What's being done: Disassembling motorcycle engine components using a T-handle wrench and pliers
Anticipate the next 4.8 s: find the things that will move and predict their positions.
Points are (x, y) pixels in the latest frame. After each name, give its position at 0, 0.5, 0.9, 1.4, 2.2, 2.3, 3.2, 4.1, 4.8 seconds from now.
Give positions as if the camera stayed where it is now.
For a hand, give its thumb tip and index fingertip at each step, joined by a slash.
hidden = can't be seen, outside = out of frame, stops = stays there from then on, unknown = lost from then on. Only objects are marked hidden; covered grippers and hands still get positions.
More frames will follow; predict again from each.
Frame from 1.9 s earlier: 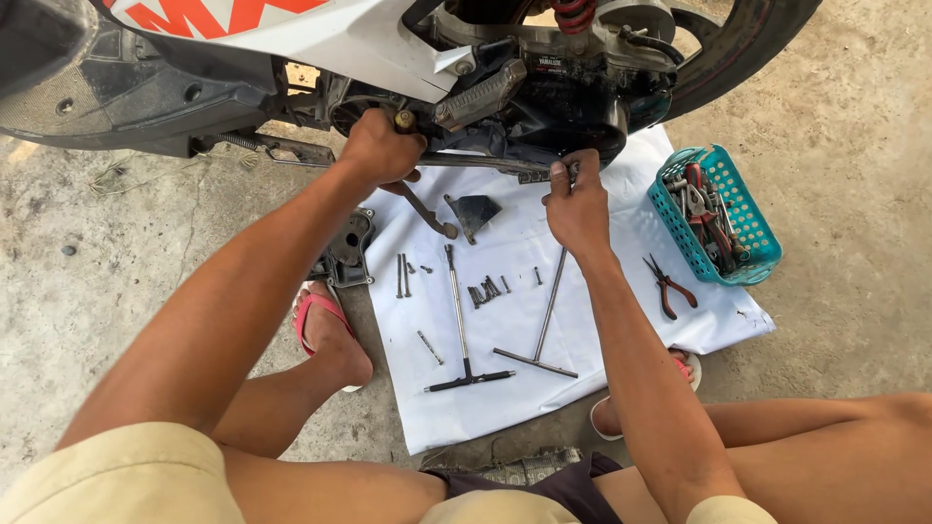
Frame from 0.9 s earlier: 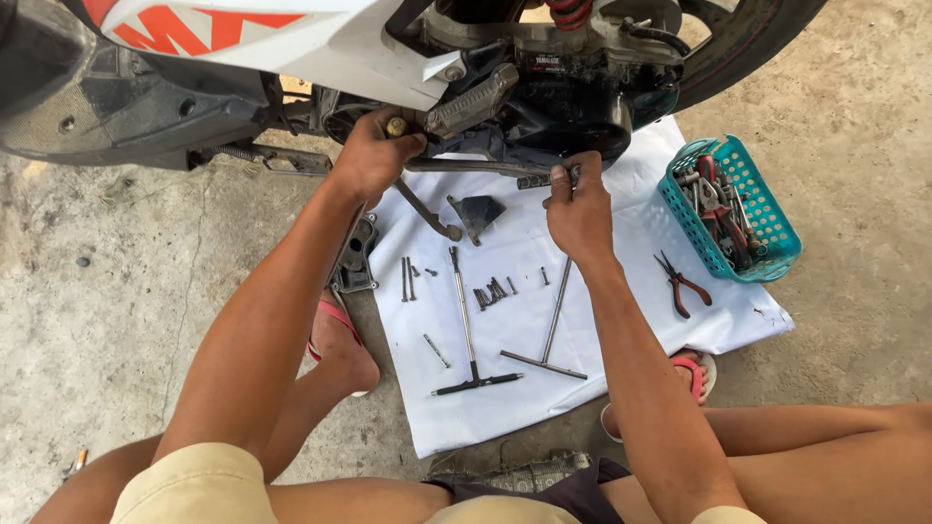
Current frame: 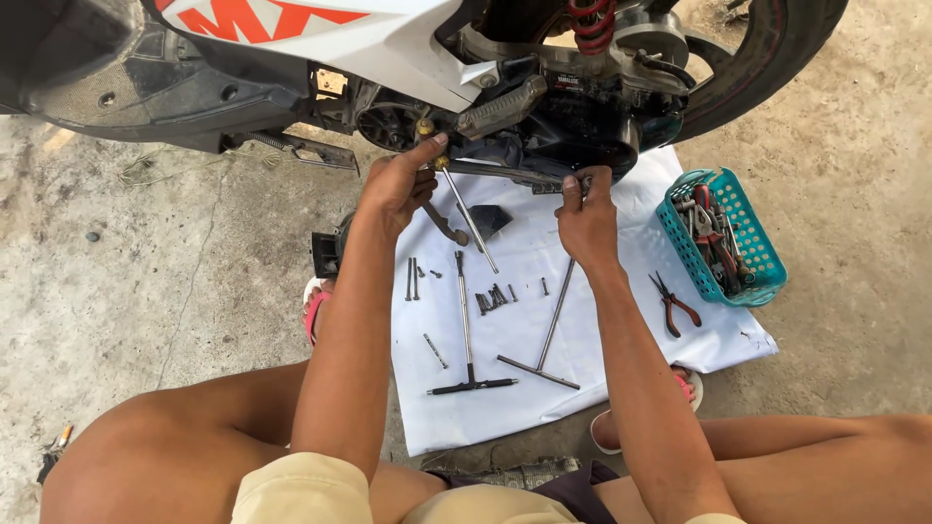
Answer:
screwdriver with brown T-shaped handle: (456, 192) (461, 191) (461, 189) (381, 122) (339, 150) (341, 142) (370, 183) (337, 152) (347, 117)
left hand: (447, 136)/(423, 156) (453, 131)/(433, 159) (451, 126)/(423, 144) (412, 149)/(409, 140) (419, 162)/(412, 151) (419, 162)/(412, 151) (442, 139)/(408, 138) (404, 150)/(405, 142) (423, 164)/(410, 156)

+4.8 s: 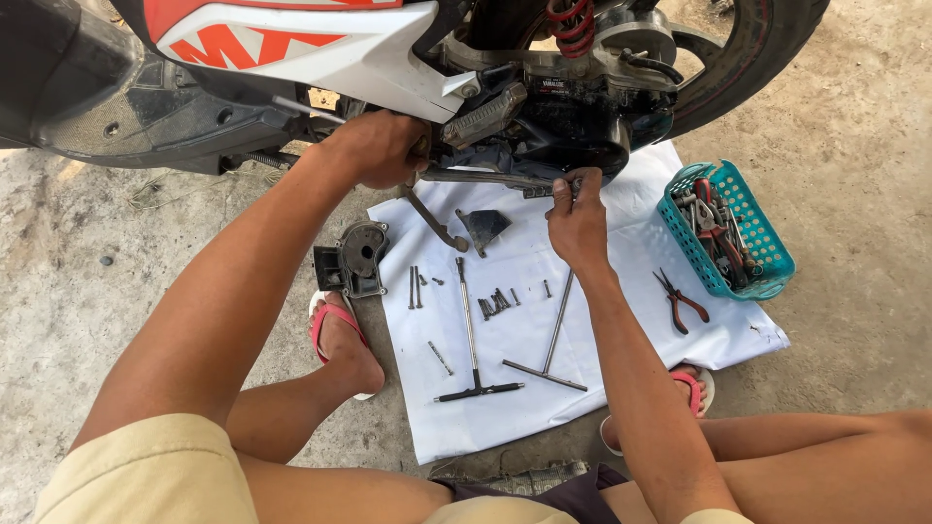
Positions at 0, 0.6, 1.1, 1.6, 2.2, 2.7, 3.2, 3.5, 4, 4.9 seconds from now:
screwdriver with brown T-shaped handle: (349, 125) (348, 172) (407, 138) (405, 137) (378, 203) (410, 220) (425, 228) (424, 232) (364, 211) (379, 142)
left hand: (425, 169)/(413, 162) (422, 163)/(411, 149) (433, 150)/(416, 147) (425, 131)/(413, 151) (400, 187)/(398, 188) (421, 155)/(433, 182) (419, 145)/(431, 164) (417, 162)/(429, 179) (397, 208)/(377, 188) (415, 169)/(412, 161)
right hand: (563, 179)/(564, 180) (564, 176)/(564, 176) (567, 179)/(565, 180) (568, 177)/(568, 177) (566, 175)/(568, 187) (523, 156)/(495, 169) (483, 133)/(491, 156) (486, 151)/(487, 169) (498, 211)/(494, 213) (586, 178)/(573, 179)

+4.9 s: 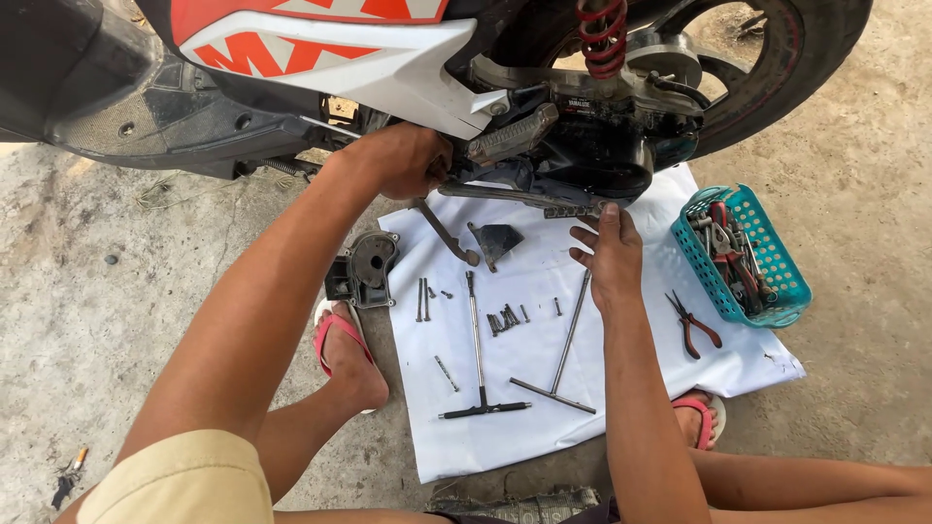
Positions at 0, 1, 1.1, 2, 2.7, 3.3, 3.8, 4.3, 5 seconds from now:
screwdriver with brown T-shaped handle: (400, 160) (355, 154) (356, 160) (368, 173) (377, 183) (386, 196) (369, 220) (386, 249) (393, 247)
left hand: (437, 189)/(434, 181) (442, 186)/(426, 178) (442, 185)/(426, 180) (427, 177)/(405, 183) (417, 191)/(402, 204) (418, 199)/(397, 215) (410, 198)/(407, 212) (405, 178)/(398, 174) (385, 173)/(392, 180)
right hand: (614, 204)/(599, 203) (604, 198)/(587, 198) (604, 198)/(588, 198) (580, 197)/(565, 196) (602, 172)/(557, 167) (598, 174)/(564, 159) (595, 175)/(570, 158) (562, 192)/(564, 190) (554, 193)/(564, 191)

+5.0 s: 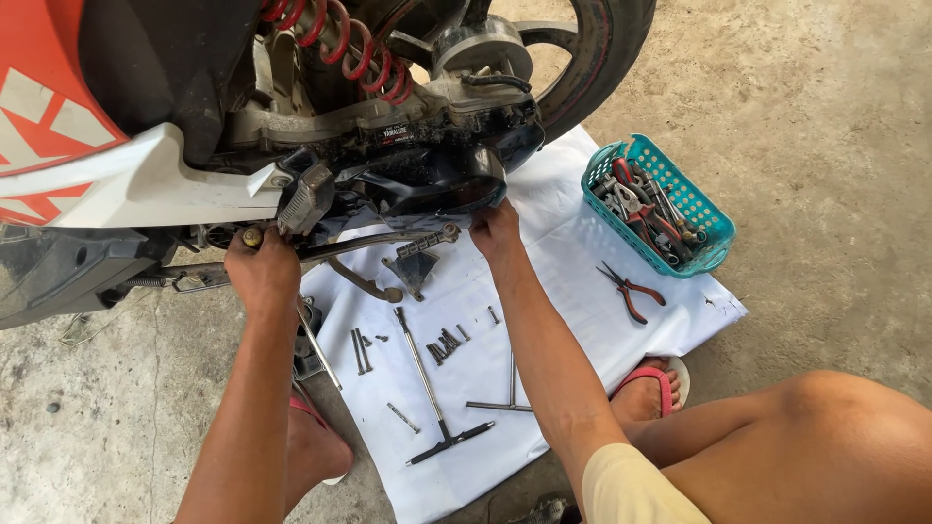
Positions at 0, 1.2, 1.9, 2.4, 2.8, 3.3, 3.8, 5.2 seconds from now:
screwdriver with brown T-shaped handle: (296, 309) (297, 308) (259, 261) (328, 272) (273, 304) (259, 244) (227, 239) (272, 221)
left hand: (269, 230)/(276, 238) (283, 224)/(289, 234) (268, 206)/(259, 207) (300, 200)/(304, 190) (289, 208)/(286, 212) (317, 239)/(313, 224) (326, 238)/(330, 218) (337, 218)/(343, 210)
right hand: (482, 201)/(491, 198) (495, 190)/(505, 195) (492, 192)/(507, 193) (504, 185)/(504, 182) (517, 181)/(501, 175) (535, 170)/(499, 159) (527, 179)/(491, 172) (413, 251)/(403, 240)

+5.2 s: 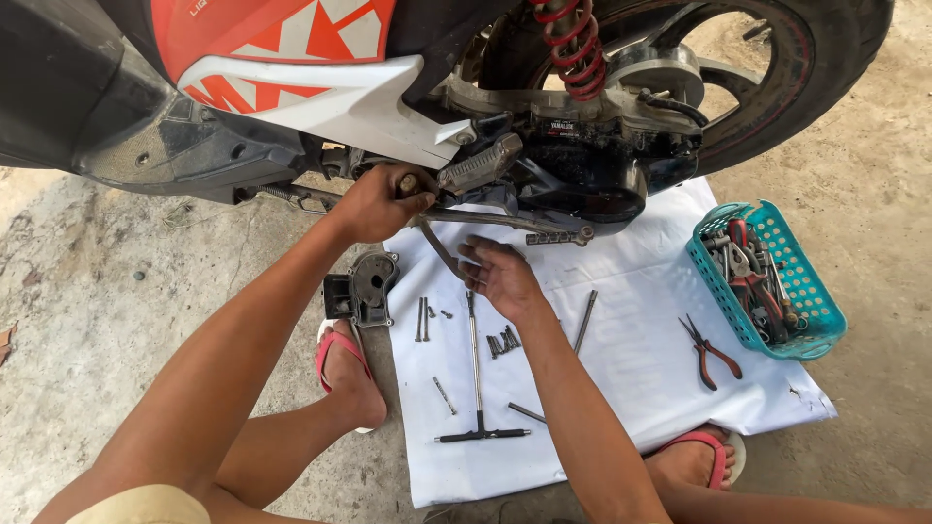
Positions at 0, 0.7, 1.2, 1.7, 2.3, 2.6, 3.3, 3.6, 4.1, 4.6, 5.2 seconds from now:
screwdriver with brown T-shaped handle: (393, 189) (361, 236) (420, 219) (439, 253) (442, 338) (455, 347) (458, 358) stops
left hand: (432, 201)/(436, 195) (413, 199)/(423, 194) (430, 177)/(427, 171) (421, 168)/(422, 166) (409, 307)/(395, 312) (427, 332)/(418, 335) (389, 232)/(403, 222) (390, 217)/(418, 207) (401, 210)/(440, 203) (458, 217)/(461, 210) (416, 210)/(428, 206)
right hand: (482, 249)/(473, 237) (437, 207)/(433, 211) (457, 206)/(452, 209) (456, 208)/(447, 211) (456, 217)/(448, 227) (453, 219)/(446, 230) (444, 224)/(444, 231) (441, 227)/(441, 228) (437, 252)/(436, 238) (474, 233)/(470, 234) (498, 207)/(495, 208)

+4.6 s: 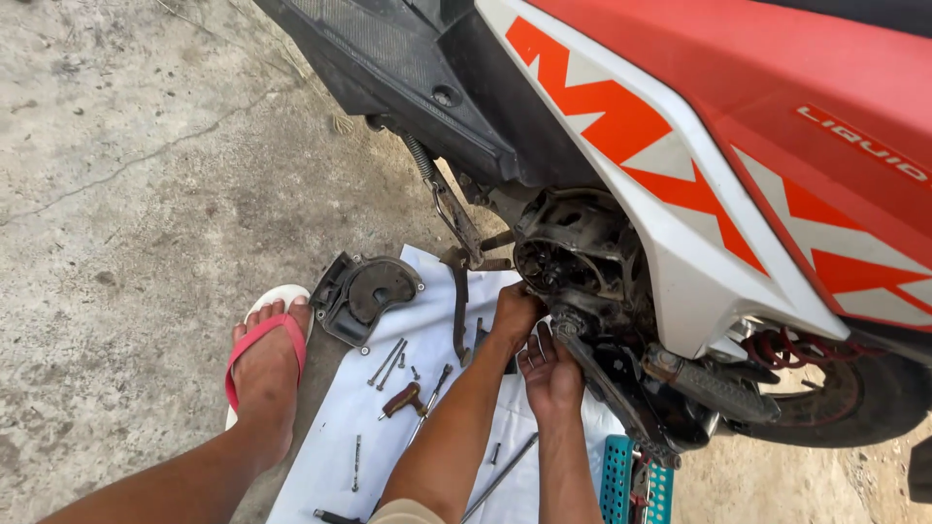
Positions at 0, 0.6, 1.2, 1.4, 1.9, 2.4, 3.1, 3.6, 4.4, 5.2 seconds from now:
plain steel T-handle wrench: (501, 475) (501, 475) (501, 475) (501, 475) (501, 475) (501, 475) (501, 475) (501, 475) (519, 450) (522, 439)
left hand: (542, 298)/(549, 294) (534, 277)/(539, 277) (505, 228)/(543, 261) (514, 226)/(530, 271) (511, 235)/(531, 262) (509, 239)/(520, 271) (517, 244)/(518, 264) (525, 221)/(533, 237) stops
right hand: (559, 333)/(555, 331) (578, 315)/(569, 310) (579, 327)/(575, 325) (580, 320)/(574, 318) (572, 318)/(570, 313) (571, 318)/(568, 306) (570, 321)/(569, 313) (547, 355)/(542, 351) (490, 474)/(500, 481) (485, 458)/(494, 457)

